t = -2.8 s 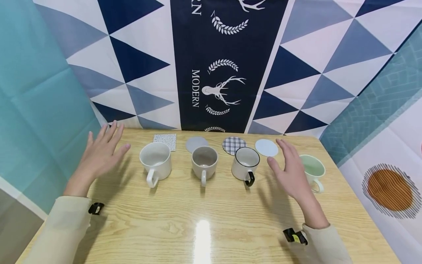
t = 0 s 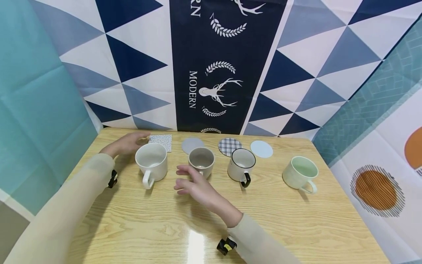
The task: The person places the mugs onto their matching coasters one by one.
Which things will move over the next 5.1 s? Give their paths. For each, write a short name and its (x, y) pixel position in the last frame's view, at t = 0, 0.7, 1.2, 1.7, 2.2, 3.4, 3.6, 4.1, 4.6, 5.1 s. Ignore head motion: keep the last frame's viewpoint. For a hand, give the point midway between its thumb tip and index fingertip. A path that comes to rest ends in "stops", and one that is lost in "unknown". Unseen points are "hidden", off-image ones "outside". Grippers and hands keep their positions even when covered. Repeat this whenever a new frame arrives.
large white mug: (152, 162) (152, 162) (152, 162) (152, 162) (152, 162) (156, 159) (158, 157) (161, 145) (163, 138) (161, 134)
right hand: (184, 173) (179, 175) (176, 176) (162, 178) (152, 182) (157, 176) (160, 173) (163, 162) (165, 152) (163, 147)

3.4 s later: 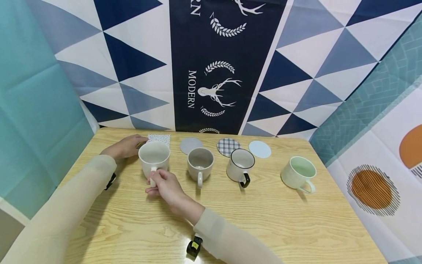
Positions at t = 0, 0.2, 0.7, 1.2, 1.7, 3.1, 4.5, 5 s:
large white mug: (154, 159) (157, 158) (160, 145) (161, 138) (159, 134) (157, 130) stops
right hand: (156, 176) (159, 173) (162, 162) (164, 153) (161, 148) (160, 141) stops

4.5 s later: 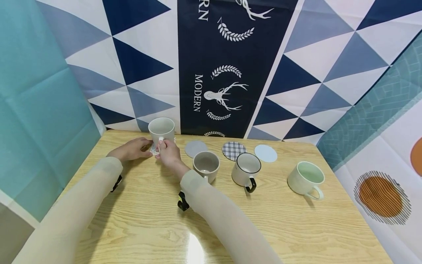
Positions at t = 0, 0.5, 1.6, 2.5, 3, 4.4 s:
left hand: (159, 148) (159, 147) (159, 147) (157, 143) (151, 135) (197, 144)
right hand: (165, 143) (164, 143) (169, 143) (192, 132) (216, 138) (242, 161)

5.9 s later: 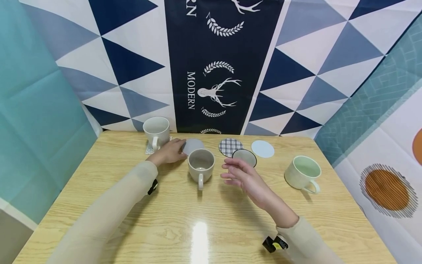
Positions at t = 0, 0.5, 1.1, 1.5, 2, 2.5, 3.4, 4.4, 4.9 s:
right hand: (234, 164) (233, 167) (227, 172) (223, 174) (217, 179) (211, 181) (203, 179) (204, 180) (208, 178)

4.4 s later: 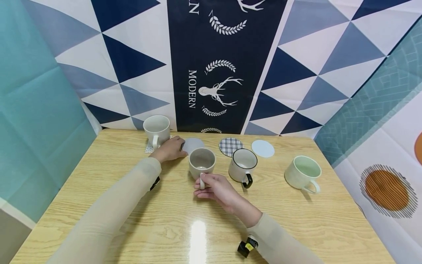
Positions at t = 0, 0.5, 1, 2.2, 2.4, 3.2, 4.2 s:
gray-beige mug: (202, 164) (203, 162) (204, 156) (200, 141) (200, 139) (197, 135) (195, 136)
right hand: (205, 179) (209, 177) (210, 171) (206, 152) (204, 151) (202, 145) (200, 144)

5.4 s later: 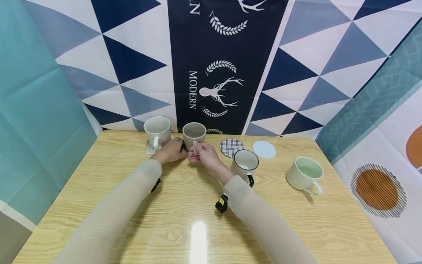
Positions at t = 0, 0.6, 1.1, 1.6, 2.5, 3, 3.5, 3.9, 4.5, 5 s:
left hand: (193, 150) (192, 149) (193, 148) (192, 149) (196, 141) (211, 141) (222, 146) (228, 147) (232, 148) (232, 148)
right hand: (199, 146) (206, 147) (215, 144) (233, 147) (260, 150) (269, 153) (273, 157) (275, 159) (275, 161) (275, 163)

